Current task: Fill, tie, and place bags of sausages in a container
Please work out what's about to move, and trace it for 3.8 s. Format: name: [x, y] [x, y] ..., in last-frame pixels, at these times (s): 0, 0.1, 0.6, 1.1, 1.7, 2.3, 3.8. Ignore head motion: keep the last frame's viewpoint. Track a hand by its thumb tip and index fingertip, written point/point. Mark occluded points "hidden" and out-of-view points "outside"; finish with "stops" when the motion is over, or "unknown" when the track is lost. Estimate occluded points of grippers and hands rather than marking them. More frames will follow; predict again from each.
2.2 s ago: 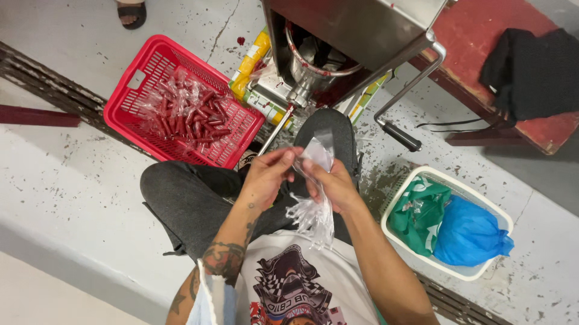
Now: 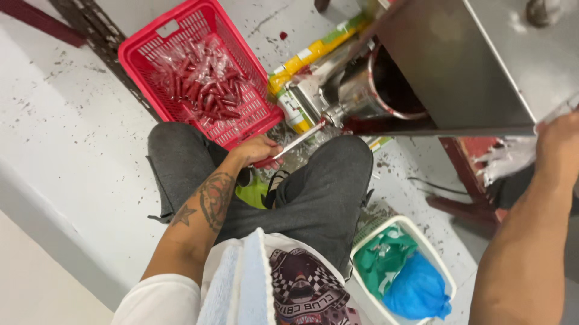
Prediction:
bundle of clear plastic bags: [520, 152] [519, 152] [565, 191] [346, 226] [332, 209] [341, 203] [352, 198]
metal crank with black grip: [552, 119] [551, 119] outside outside stops
clear plastic sausage bag: [270, 159] [267, 160] [265, 166] [240, 122] hidden hidden hidden
clear plastic sausage bag: hidden hidden hidden hidden [330, 175] [292, 177] [297, 142]
left hand: [282, 150]/[283, 154] [281, 152]/[282, 157] [280, 161]/[280, 160] [244, 132]/[237, 126] [329, 172]/[325, 158] [298, 172]/[287, 161] [310, 132]/[304, 140]
right hand: [538, 123]/[561, 113] [558, 131]/[561, 123] outside [341, 192]/[336, 200] [325, 185]/[329, 184] [352, 168]/[352, 177] [379, 166]/[372, 176]

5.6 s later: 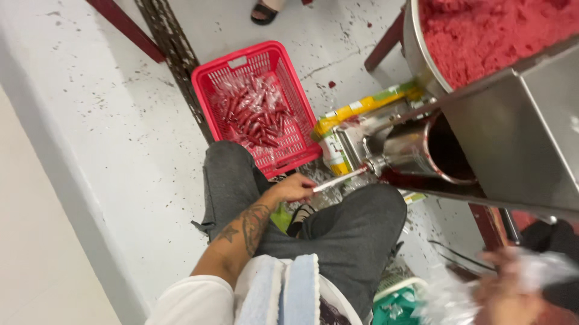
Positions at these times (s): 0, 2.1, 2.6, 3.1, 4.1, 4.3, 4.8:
bundle of clear plastic bags: [484, 287] hidden hidden hidden [360, 227] [351, 229] [347, 229]
clear plastic sausage bag: hidden hidden hidden hidden [351, 196] [347, 195] [337, 202]

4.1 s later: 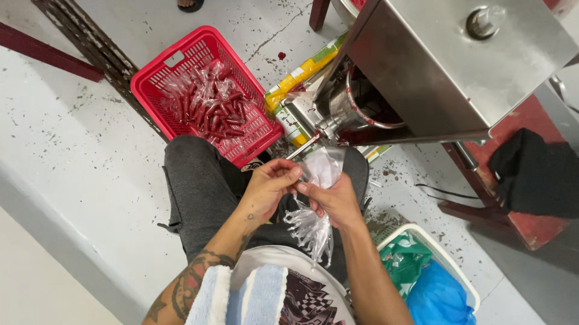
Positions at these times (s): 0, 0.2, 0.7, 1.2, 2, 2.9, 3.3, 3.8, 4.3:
bundle of clear plastic bags: [317, 203] [309, 208] [307, 208] [333, 206] [334, 207] [385, 233] [395, 254] [382, 233] [390, 250]
metal crank with black grip: [463, 153] [463, 153] [463, 153] [463, 153] [463, 153] [426, 172] [427, 185] [426, 170] [430, 184]
clear plastic sausage bag: [303, 173] [298, 174] [289, 184] [245, 181] [266, 174] [278, 168] [265, 179] [265, 178] [262, 182]
left hand: [300, 171]/[297, 167] [294, 175]/[293, 166] [275, 166]/[278, 167] [248, 178]/[249, 171] [270, 173]/[272, 169] [284, 160]/[284, 164] [277, 168]/[278, 174] [275, 172]/[279, 172] [273, 176]/[277, 178]
right hand: [295, 182]/[306, 184] [292, 183]/[302, 185] [294, 179]/[298, 183] [330, 169]/[332, 183] [337, 170]/[334, 185] [403, 225]/[403, 212] [412, 247]/[413, 229] [393, 212]/[401, 201] [406, 238]/[412, 219]

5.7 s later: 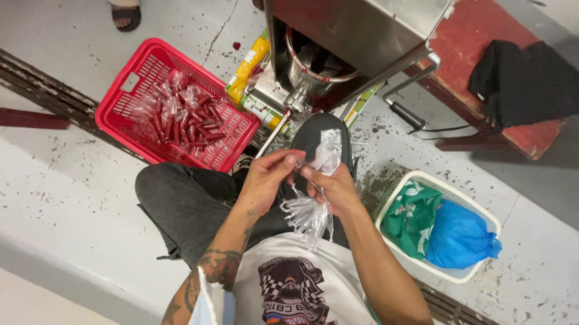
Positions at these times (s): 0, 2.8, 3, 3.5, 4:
bundle of clear plastic bags: [316, 191] [507, 161] [415, 225] [338, 213] [308, 199]
metal crank with black grip: [403, 90] [516, 74] [437, 132] [395, 99] [395, 99]
clear plastic sausage bag: [303, 167] [251, 174] [254, 173] [199, 137] hidden
left hand: [294, 157]/[299, 152] [265, 161]/[266, 162] [262, 166]/[265, 163] [196, 136]/[196, 133] [297, 165]/[290, 160]
right hand: [300, 168]/[307, 170] [571, 180]/outside [436, 180]/[444, 164] [331, 177]/[319, 175] [290, 182]/[295, 182]

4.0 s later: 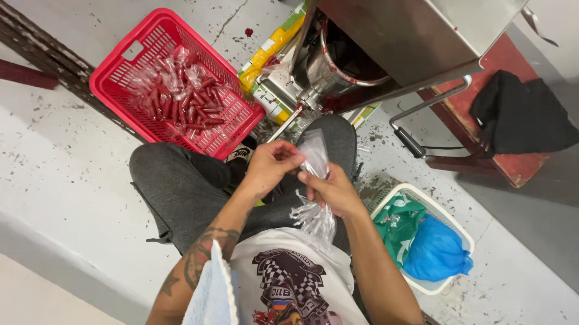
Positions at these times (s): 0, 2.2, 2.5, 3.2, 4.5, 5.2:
bundle of clear plastic bags: [315, 194] hidden hidden hidden [318, 198] [335, 190]
metal crank with black grip: [416, 108] hidden hidden hidden [419, 137] [419, 137]
clear plastic sausage bag: [305, 162] [268, 147] [257, 158] [253, 164] hidden hidden
clear plastic sausage bag: hidden hidden hidden hidden [307, 173] [248, 157]
left hand: [306, 159]/[299, 153] [277, 138]/[280, 140] [269, 146]/[269, 147] [264, 157]/[268, 156] [306, 163]/[308, 152] [244, 158]/[242, 155]

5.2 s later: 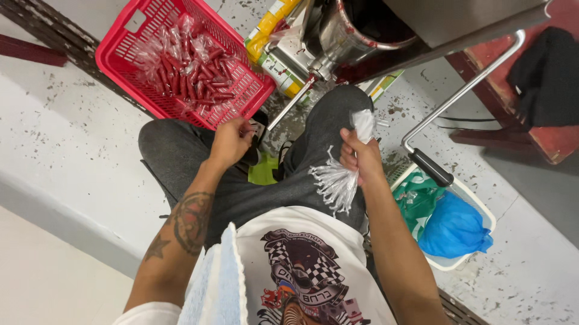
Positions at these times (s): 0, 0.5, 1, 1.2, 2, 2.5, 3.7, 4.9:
bundle of clear plastic bags: [346, 167] [348, 177] [500, 218] [502, 186] [510, 91] [528, 146] [328, 170] [345, 163]
metal crank with black grip: [443, 110] [443, 110] [506, 134] [515, 111] [544, 38] outside outside hidden
clear plastic sausage bag: [256, 132] [266, 131] [285, 111] [285, 109] [260, 136] [259, 141] hidden hidden
clear plastic sausage bag: hidden hidden hidden hidden hidden hidden [320, 137] [254, 128]
left hand: [252, 133]/[250, 130] [273, 134]/[272, 131] [294, 105]/[290, 111] [294, 101]/[294, 108] [274, 122]/[277, 126] [270, 133]/[277, 131] [320, 132]/[321, 126] [256, 135]/[260, 129]
right hand: [341, 127]/[350, 147] [349, 153]/[357, 168] [526, 186]/[559, 197] unknown

